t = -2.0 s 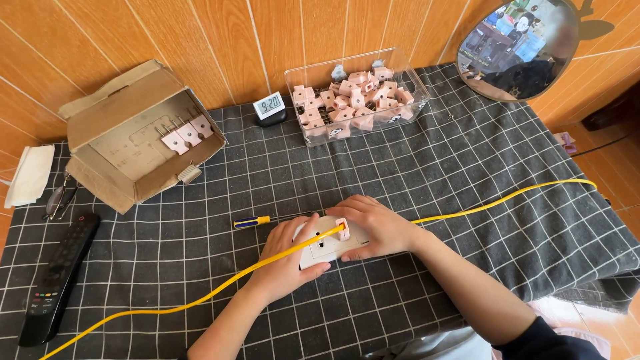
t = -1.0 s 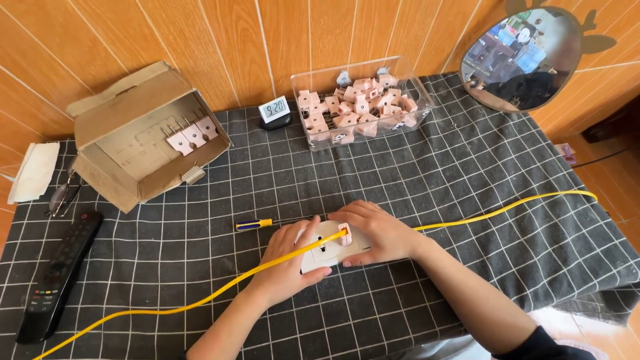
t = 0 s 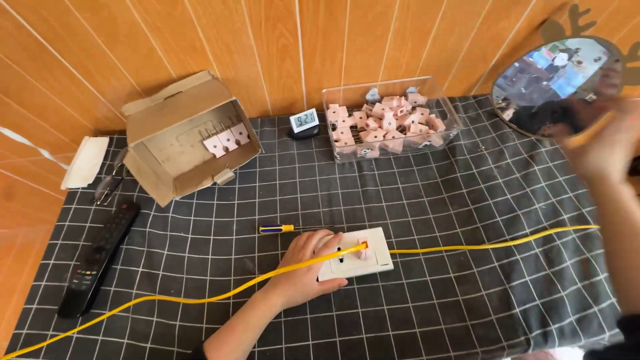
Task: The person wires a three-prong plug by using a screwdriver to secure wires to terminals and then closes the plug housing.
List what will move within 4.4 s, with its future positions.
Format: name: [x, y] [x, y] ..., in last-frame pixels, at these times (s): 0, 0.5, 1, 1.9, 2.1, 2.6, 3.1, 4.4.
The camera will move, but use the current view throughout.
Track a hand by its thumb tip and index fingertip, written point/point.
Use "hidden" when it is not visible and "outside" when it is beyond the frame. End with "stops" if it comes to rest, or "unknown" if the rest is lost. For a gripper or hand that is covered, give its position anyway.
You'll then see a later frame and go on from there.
left hand: [343, 284]/[341, 235] [340, 291]/[338, 241] [339, 291]/[337, 242] [339, 293]/[337, 243] [338, 293]/[336, 244] [339, 293]/[337, 243] [339, 293]/[337, 243] [335, 299]/[333, 249]
right hand: [549, 127]/[561, 106] [548, 140]/[566, 144] [539, 137]/[555, 146] [534, 133]/[577, 137] [532, 134]/[574, 136] [535, 132]/[574, 136] [535, 132]/[575, 134] [548, 127]/[552, 127]

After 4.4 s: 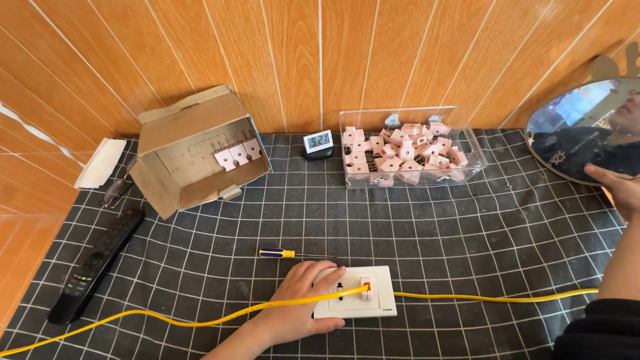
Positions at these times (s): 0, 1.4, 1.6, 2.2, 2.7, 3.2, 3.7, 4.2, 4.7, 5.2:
round mirror with antlers: [595, 131] [598, 130] [598, 130] [602, 129] [607, 129] [619, 147] stops
white power socket with yellow lead: [354, 292] [354, 292] [354, 292] [354, 292] [354, 292] [354, 292] [354, 292] [354, 291] [384, 245] [485, 219]
yellow plug cable: [200, 324] [200, 324] [200, 324] [200, 324] [200, 324] [200, 324] [200, 324] [193, 325] [193, 306] [193, 297]
pink plug housing half: [366, 289] [366, 289] [366, 289] [366, 289] [366, 289] [366, 289] [366, 289] [368, 295] [352, 275] [351, 269]
left hand: [341, 324]/[343, 270] [339, 325]/[342, 271] [339, 325]/[342, 271] [340, 325]/[342, 272] [342, 324]/[344, 270] [344, 324]/[346, 269] [345, 320]/[348, 265] [363, 343]/[374, 311] [358, 318]/[355, 279] [354, 313]/[353, 271]
right hand: [583, 165]/[588, 165] [585, 163]/[589, 163] [585, 162]/[592, 167] [587, 162]/[606, 162] [591, 163]/[594, 161] [616, 176]/outside [354, 325]/[354, 231] [363, 324]/[342, 269] [379, 271]/[390, 230] [452, 215]/[502, 198]

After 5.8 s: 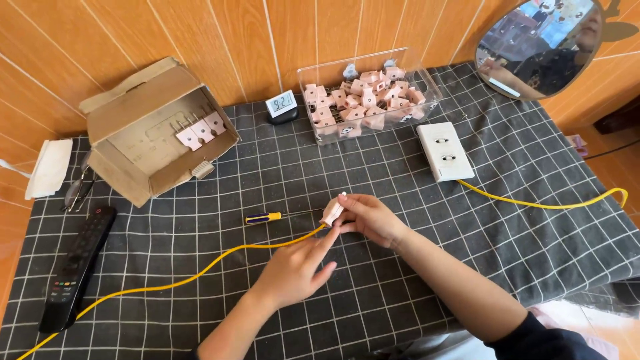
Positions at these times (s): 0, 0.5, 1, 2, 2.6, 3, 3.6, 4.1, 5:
yellow plug cable: [187, 281] [188, 285] [198, 284] [198, 293] [201, 296] [200, 293] [198, 293] stops
blue and yellow screwdriver: [271, 217] [271, 218] [279, 215] [290, 230] [289, 227] [289, 224] stops
pink plug housing half: [333, 210] [335, 213] [350, 192] [342, 201] stops
left hand: [334, 263]/[337, 228] [270, 224]/[274, 203] [276, 219]/[280, 206] [291, 234]/[298, 230] [284, 226]/[289, 219] [279, 218]/[294, 222] [290, 222]/[284, 204] [294, 225]/[291, 202] [294, 222]/[292, 203]
right hand: [338, 198]/[325, 213] [333, 215]/[324, 204] [352, 188]/[339, 178] [352, 197]/[335, 186] [346, 207]/[340, 189] [345, 204]/[341, 188] stops

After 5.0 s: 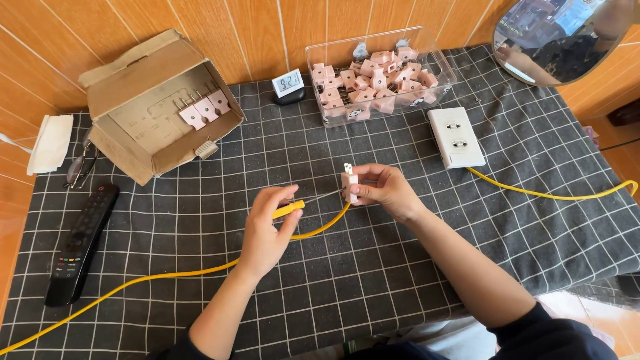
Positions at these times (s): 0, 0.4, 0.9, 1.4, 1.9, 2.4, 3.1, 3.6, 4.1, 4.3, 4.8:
blue and yellow screwdriver: [294, 207] [295, 206] [295, 209] [293, 206] [292, 207] [292, 206] [291, 211] [322, 243] [325, 248] stops
left hand: [298, 209]/[297, 189] [301, 211]/[296, 186] [299, 212]/[296, 186] [297, 208]/[295, 188] [296, 209]/[296, 189] [296, 205]/[299, 195] [287, 203]/[291, 210] [322, 242]/[324, 231] [320, 248]/[326, 237] stops
right hand: [350, 189]/[347, 173] [350, 188]/[348, 171] [351, 188]/[348, 170] [348, 191]/[347, 172] [349, 191]/[347, 173] [347, 192]/[345, 174] [346, 190]/[343, 175] [346, 188]/[335, 183] [345, 185]/[340, 178] [349, 184]/[346, 175] [381, 160]/[380, 158]

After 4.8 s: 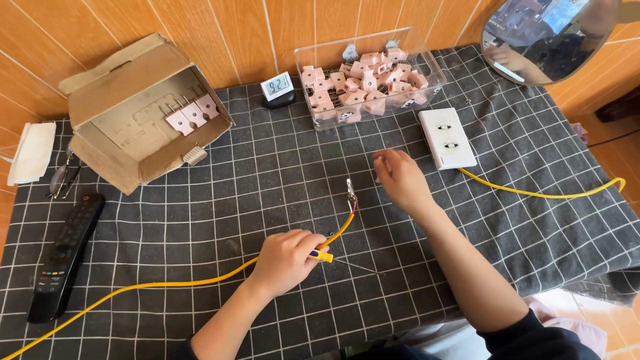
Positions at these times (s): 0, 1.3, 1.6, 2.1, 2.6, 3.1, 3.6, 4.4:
blue and yellow screwdriver: [321, 256] [289, 218] [289, 220] [290, 223] [290, 227] [309, 250] [300, 236] [287, 224]
metal plug prong: [351, 192] [341, 185] [342, 185] [343, 187] [338, 191] [338, 194] [339, 197] hidden
left hand: [320, 253]/[325, 244] [291, 222]/[297, 211] [290, 223]/[297, 212] [288, 221]/[292, 207] [295, 223]/[292, 223] [313, 254]/[315, 245] [313, 240]/[308, 227] [290, 224]/[294, 215]
right hand: [376, 161]/[375, 159] [355, 185]/[350, 181] [354, 185]/[349, 182] [349, 190]/[346, 186] [345, 191]/[341, 189] [348, 188]/[346, 186] [344, 191]/[338, 192] [346, 189]/[340, 191]

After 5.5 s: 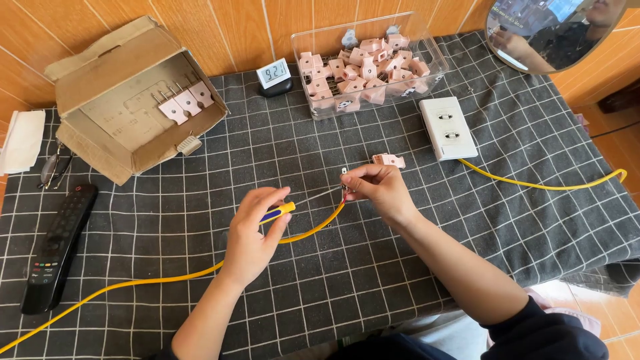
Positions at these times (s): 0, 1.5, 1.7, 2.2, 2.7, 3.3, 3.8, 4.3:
yellow plug cable: [197, 274] [190, 274] [187, 272] [180, 259] stops
blue and yellow screwdriver: [284, 209] [290, 229] [284, 229] [305, 244] [302, 236] [302, 234] [301, 233] [284, 226]
pink plug housing half: [392, 161] [392, 161] [392, 161] [392, 161] [392, 161] hidden hidden [331, 203]
metal plug prong: hidden [340, 179] [340, 182] [332, 204] [323, 226] [323, 225] [322, 223] [314, 208]
metal plug prong: [345, 179] [346, 174] [348, 172] [344, 186] [339, 199] [342, 200] [342, 200] hidden
left hand: [287, 213]/[289, 189] [295, 227]/[296, 220] [290, 227]/[283, 218] [308, 236]/[327, 221] [312, 231]/[317, 226] [310, 231]/[317, 225] [311, 230]/[316, 224] [300, 216]/[304, 212]
right hand: [342, 178]/[342, 176] [343, 175]/[341, 174] [349, 168]/[344, 172] [325, 232]/[321, 228] [333, 203]/[332, 198] [380, 181]/[370, 147] [376, 162]/[379, 144] [317, 210]/[313, 200]

